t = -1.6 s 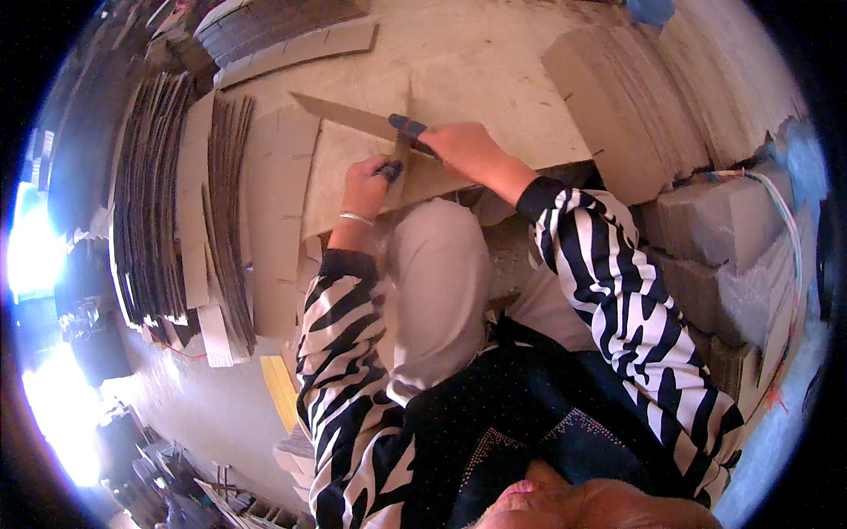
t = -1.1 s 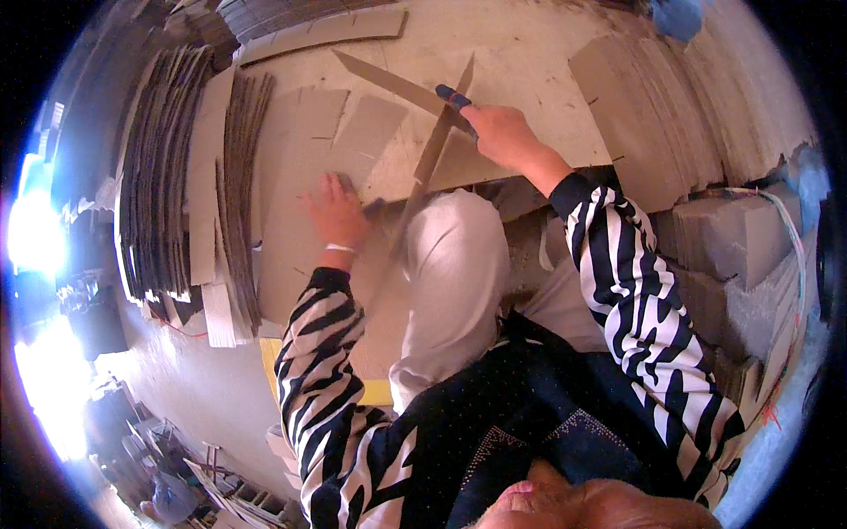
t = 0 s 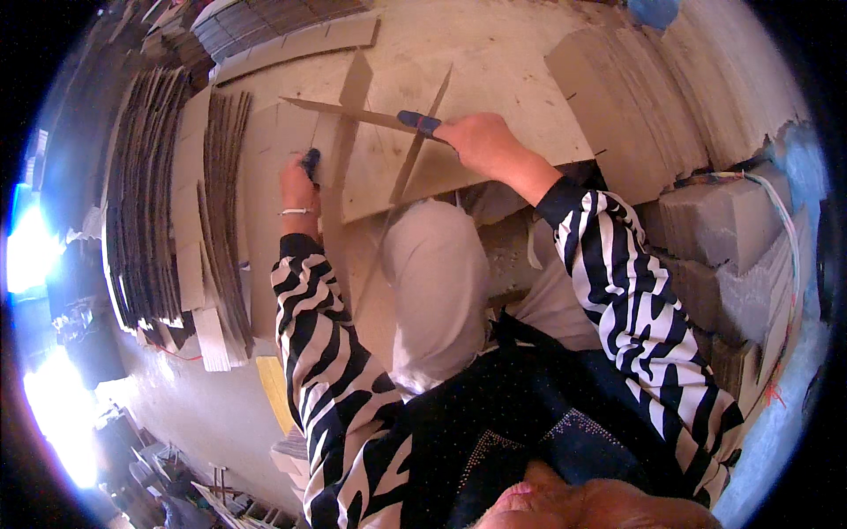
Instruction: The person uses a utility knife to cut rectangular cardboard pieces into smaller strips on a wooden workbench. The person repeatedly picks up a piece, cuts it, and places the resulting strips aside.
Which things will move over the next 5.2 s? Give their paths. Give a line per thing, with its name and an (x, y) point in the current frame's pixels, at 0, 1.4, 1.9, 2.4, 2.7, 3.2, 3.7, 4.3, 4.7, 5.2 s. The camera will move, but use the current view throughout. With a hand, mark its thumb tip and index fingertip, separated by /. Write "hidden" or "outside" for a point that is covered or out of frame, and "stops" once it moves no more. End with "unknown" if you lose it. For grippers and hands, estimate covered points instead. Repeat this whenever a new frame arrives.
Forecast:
slotted cardboard cross strip: (377, 119) (473, 55) (468, 38) (483, 47) (483, 47) (483, 47) (494, 62) (521, 57) stops
long slotted cardboard strip: (401, 183) (385, 180) (407, 153) (433, 128) (435, 128) (440, 135) (442, 140) (474, 136) stops
long slotted cardboard strip: (337, 165) (352, 155) (367, 94) (379, 109) (379, 109) (388, 104) (381, 103) (401, 92) (397, 101) (399, 103)
slotted cardboard cross strip: hidden (380, 140) (368, 147) (393, 147) (388, 149) (398, 150) (402, 162) (454, 156) stops
slotted cardboard cross strip: hidden hidden hidden hidden hidden hidden hidden (627, 80) (473, 78) (458, 85)
left hand: (305, 160)/(314, 149) (336, 167)/(331, 154) (333, 147)/(327, 136) (390, 176)/(398, 161) (388, 180)/(395, 166) (333, 156)/(327, 146) (324, 167)/(321, 158) (371, 117)/(363, 114) (372, 119)/(366, 116) (375, 120)/(370, 117)
right hand: (462, 141)/(439, 131) (422, 130)/(422, 109) (430, 141)/(412, 128) (454, 145)/(431, 133) (454, 152)/(430, 140) (462, 171)/(445, 162) (439, 183)/(425, 168) (634, 126)/(638, 107) (518, 93)/(512, 71) (523, 120)/(508, 103)

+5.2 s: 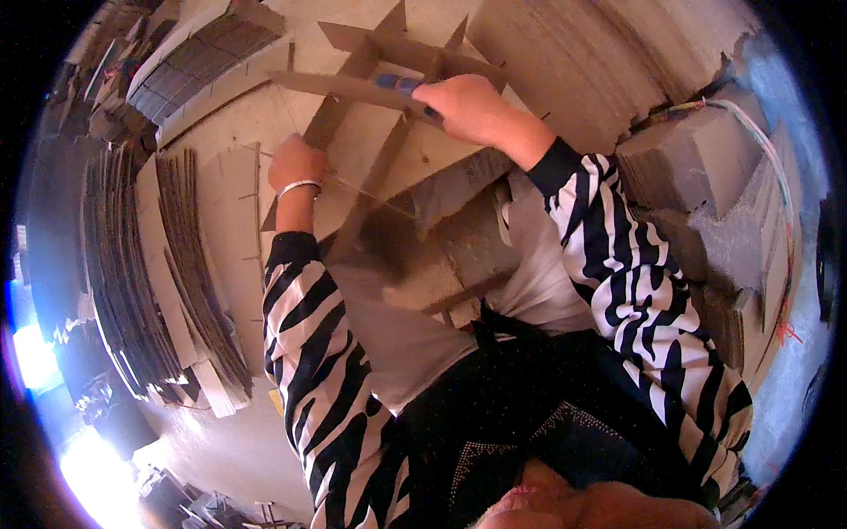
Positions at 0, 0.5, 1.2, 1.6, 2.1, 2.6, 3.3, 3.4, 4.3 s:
slotted cardboard cross strip: (413, 54) (413, 54) (413, 54) (413, 54) (413, 54) (392, 35) (408, 49) (408, 49) (399, 43)
long slotted cardboard strip: (389, 148) (389, 148) (389, 148) (407, 128) (403, 136) (400, 139) (398, 149) (398, 149) (400, 128)
long slotted cardboard strip: (324, 126) (333, 113) (331, 118) (330, 117) (330, 117) (323, 127) (328, 127) (326, 136) (338, 109)
slotted cardboard cross strip: (355, 189) (355, 189) (355, 189) (355, 189) (355, 189) (341, 175) (341, 186) (341, 186) (362, 193)
slotted cardboard cross strip: (371, 93) (385, 100) (377, 90) (377, 94) (375, 94) (366, 98) (371, 106) (370, 108) (388, 112)
left hand: (308, 148)/(303, 146) (312, 145)/(307, 143) (312, 141)/(304, 136) (387, 154)/(383, 145) (299, 81)/(310, 53) (291, 91)/(294, 82) (309, 122)/(311, 110) (302, 102)/(306, 84) (292, 90)/(279, 84)
right hand: (449, 109)/(428, 96) (450, 125)/(426, 110) (455, 103)/(433, 91) (438, 111)/(421, 101) (453, 120)/(434, 109) (452, 122)/(433, 111) (449, 123)/(431, 114) (449, 122)/(432, 114) (467, 81)/(456, 68)

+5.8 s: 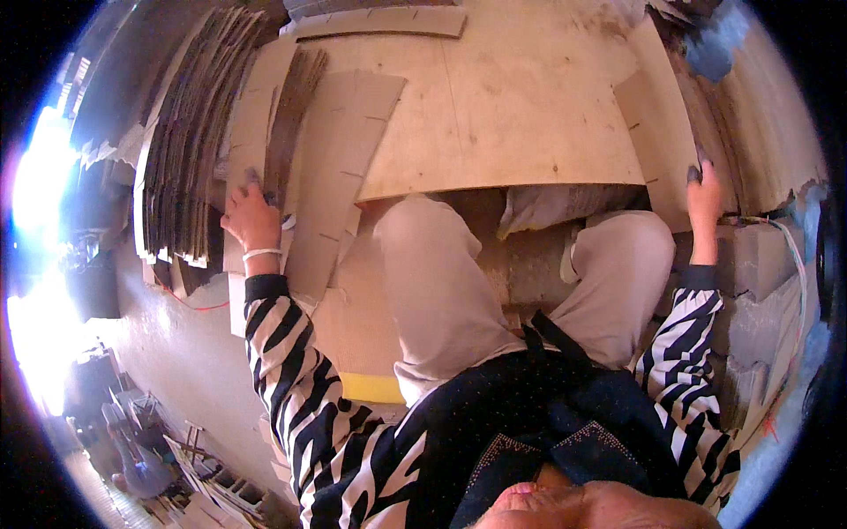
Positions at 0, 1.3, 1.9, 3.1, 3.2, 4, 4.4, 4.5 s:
slotted cardboard cross strip: (668, 112) (629, 84) (515, 95) (523, 104) (521, 106) (623, 100) (623, 100) (617, 94)
long slotted cardboard strip: (251, 145) (416, 146) (492, 162) (511, 179) (509, 180) (569, 144) (569, 144) (566, 138)
long slotted cardboard strip: hidden hidden (408, 154) (428, 156) (427, 157) (482, 127) (499, 117) (497, 110)
left hand: (263, 211)/(250, 193) (395, 180)/(394, 169) (426, 155)/(434, 147) (416, 134)/(429, 128) (415, 134)/(429, 127) (380, 167)/(375, 144) (440, 167)/(432, 146) (443, 164)/(437, 144)
right hand: (688, 167)/(693, 154) (627, 111)/(632, 98) (530, 148)/(516, 136) (550, 157)/(536, 145) (551, 157)/(536, 145) (622, 129)/(624, 110) (675, 147)/(683, 136) (671, 137)/(679, 125)

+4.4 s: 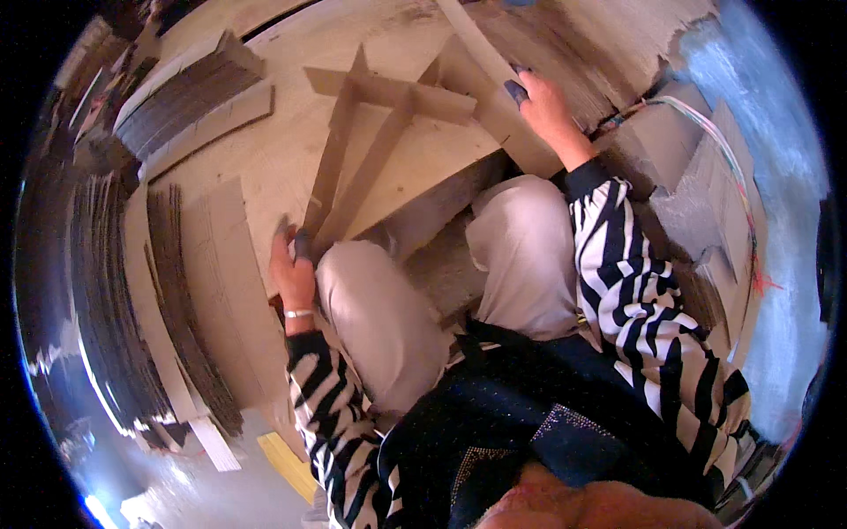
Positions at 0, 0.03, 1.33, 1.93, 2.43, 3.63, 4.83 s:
long slotted cardboard strip: (371, 165) (367, 166) (355, 185) (380, 181) stops
long slotted cardboard strip: (328, 165) (325, 160) (302, 150) (311, 159) (314, 156) (299, 160) (295, 166)
slotted cardboard cross strip: (487, 63) (470, 68) (318, 183) (333, 195) (334, 196) (328, 215) (328, 215)
slotted cardboard cross strip: hidden hidden hidden hidden hidden (366, 88) (348, 144)
left hand: (298, 242)/(285, 226) (299, 238)/(288, 222) (320, 228)/(320, 216) (275, 210)/(269, 200) (263, 176)/(272, 154) (282, 188)/(277, 181) (316, 164)/(326, 136)
right hand: (506, 92)/(510, 76) (496, 87)/(500, 70) (409, 206)/(390, 194) (413, 215)/(403, 209) (414, 216)/(403, 209) (425, 104)/(425, 87) (405, 166)/(389, 158)

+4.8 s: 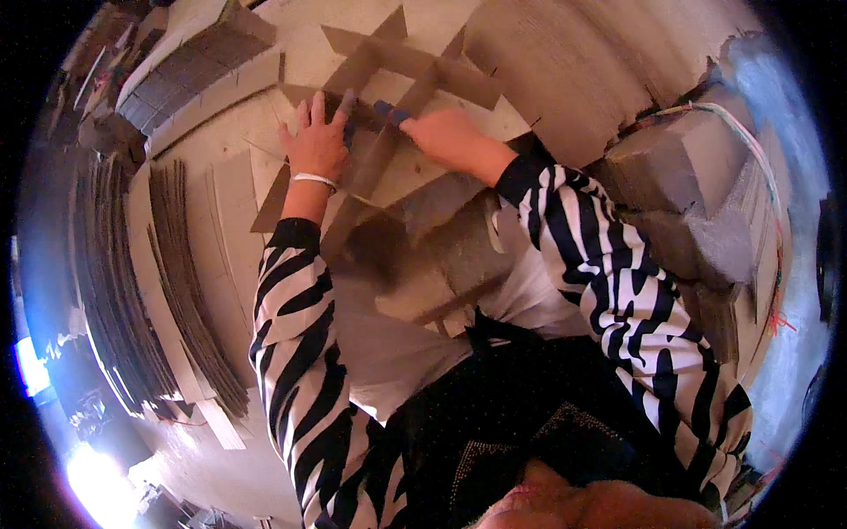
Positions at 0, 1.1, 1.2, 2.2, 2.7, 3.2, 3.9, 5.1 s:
assembled cardboard divider: hidden (103, 180) (73, 218) hidden hidden hidden hidden hidden
slotted cardboard cross strip: hidden (529, 70) (530, 65) (330, 129) (293, 147) (321, 147) (332, 137) (326, 142)
long slotted cardboard strip: hidden (230, 266) (230, 266) (294, 248) (323, 202) (353, 193) (362, 226) (357, 205)
long slotted cardboard strip: hidden hidden hidden (221, 277) (221, 277) (221, 277) (280, 240) (299, 195)
left hand: (333, 137)/(345, 107) (133, 236)/(118, 204) (108, 294)/(79, 256) (307, 277)/(300, 265) (314, 199)/(316, 194) (350, 195)/(354, 190) (311, 272)/(296, 260) (277, 189)/(281, 181)
right hand: (428, 142)/(411, 133) (576, 120)/(575, 94) (583, 108)/(580, 91) (416, 153)/(402, 146) (393, 163)/(373, 159) (409, 154)/(382, 144) (412, 150)/(394, 141) (417, 149)/(388, 140)

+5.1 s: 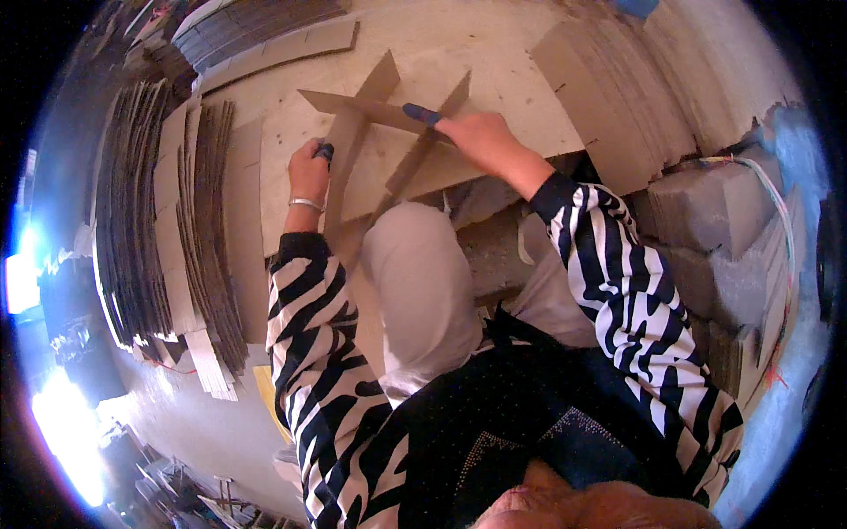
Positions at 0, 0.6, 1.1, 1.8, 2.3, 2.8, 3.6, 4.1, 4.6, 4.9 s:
slotted cardboard cross strip: (381, 114) (423, 96) (428, 83) (439, 58) (451, 48) stops
long slotted cardboard strip: (397, 179) (396, 170) (380, 156) (385, 161) (416, 129) (420, 135) stops
long slotted cardboard strip: (341, 159) (352, 165) (346, 137) (346, 119) (340, 134) (340, 134) (365, 102) (357, 103) (357, 109) (353, 121)
slotted cardboard cross strip: hidden (576, 93) (432, 75) (364, 143) (365, 133) (360, 143) (371, 141) (372, 163) stops
slotted cardboard cross strip: hidden hidden hidden hidden hidden hidden hidden (586, 92) (425, 60) (421, 75)
left hand: (322, 149)/(327, 142) (296, 276)/(279, 253) (317, 185)/(315, 175) (320, 161)/(312, 151) (375, 179)/(377, 168) (296, 137)/(305, 119) (325, 153)/(327, 145) (324, 139)/(311, 104) (336, 129)/(330, 127) (336, 135)/(332, 132)
right hand: (464, 138)/(438, 125) (595, 135)/(608, 108) (508, 118)/(502, 104) (411, 142)/(394, 130) (430, 159)/(416, 152) (443, 180)/(427, 166) (444, 177)/(429, 167) (621, 147)/(629, 129) (486, 76)/(475, 58) (482, 81)/(473, 67)

